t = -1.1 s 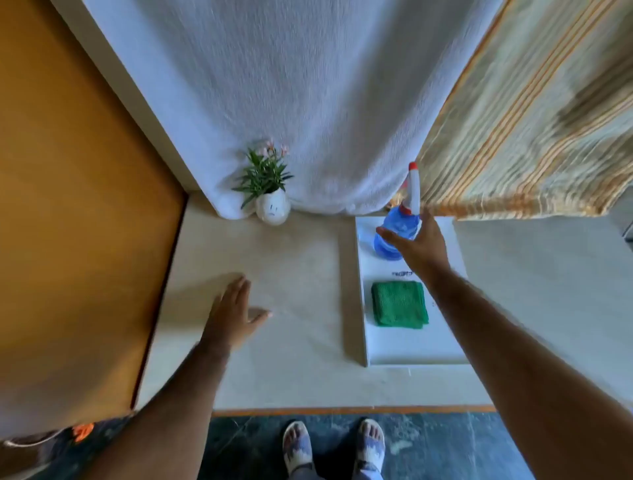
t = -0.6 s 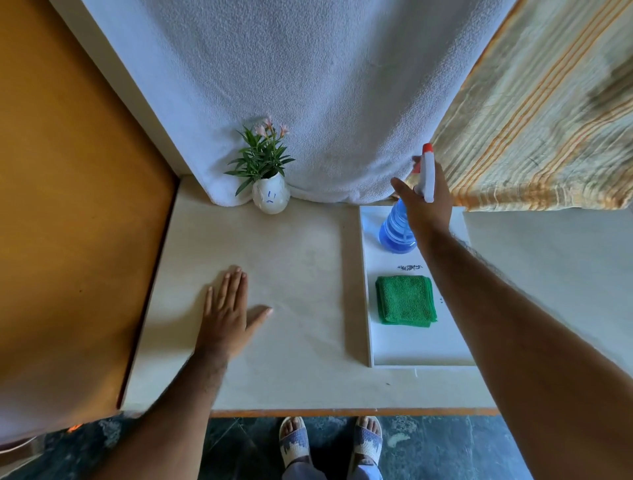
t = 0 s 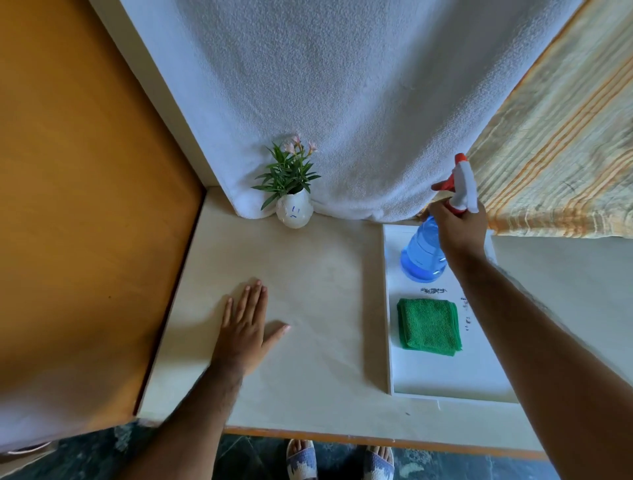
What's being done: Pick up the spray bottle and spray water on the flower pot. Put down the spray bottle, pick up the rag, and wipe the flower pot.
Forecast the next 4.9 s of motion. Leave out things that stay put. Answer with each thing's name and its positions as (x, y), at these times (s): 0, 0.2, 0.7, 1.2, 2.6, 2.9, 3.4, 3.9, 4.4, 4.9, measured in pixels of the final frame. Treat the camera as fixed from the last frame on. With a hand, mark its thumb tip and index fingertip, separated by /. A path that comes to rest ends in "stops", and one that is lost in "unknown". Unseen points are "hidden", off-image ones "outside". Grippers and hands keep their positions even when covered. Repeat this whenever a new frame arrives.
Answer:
blue spray bottle: (435, 234) (404, 236) (332, 295) (323, 283) (416, 219) (429, 232) (427, 241) (435, 240) stops
green rag: (429, 326) (429, 326) (429, 326) (429, 326) (429, 326) (429, 326) (429, 326) (429, 326) (422, 316) (323, 254)
left hand: (285, 325)/(261, 292) (273, 327)/(258, 291) (266, 327)/(250, 290) stops
right hand: (438, 213)/(437, 194) (393, 205)/(391, 192) (304, 251)/(305, 256) (298, 236)/(301, 247) (421, 183)/(424, 169) (436, 200)/(438, 185) (423, 210)/(432, 209) (411, 352)/(426, 308) (441, 345)/(429, 310) (345, 264)/(330, 236)

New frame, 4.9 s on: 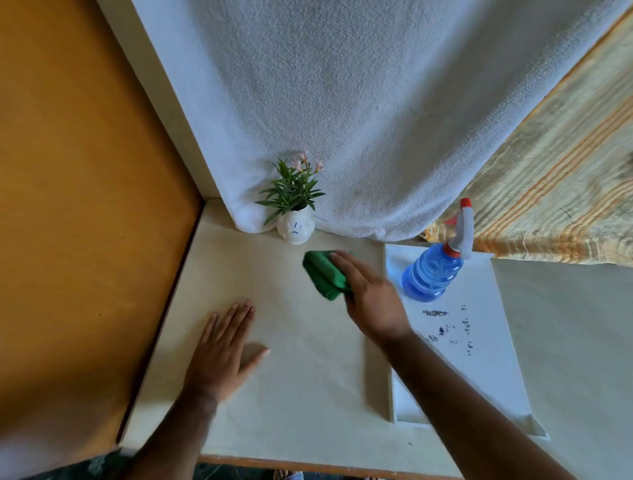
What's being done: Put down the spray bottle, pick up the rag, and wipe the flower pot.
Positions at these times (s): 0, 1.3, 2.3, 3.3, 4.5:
green rag: (328, 274) (291, 246) (286, 247) (288, 245) (284, 257)
right hand: (350, 285)/(335, 255) (305, 250)/(292, 240) (299, 250)/(285, 244) (308, 247)/(287, 237) (296, 258)/(284, 253)

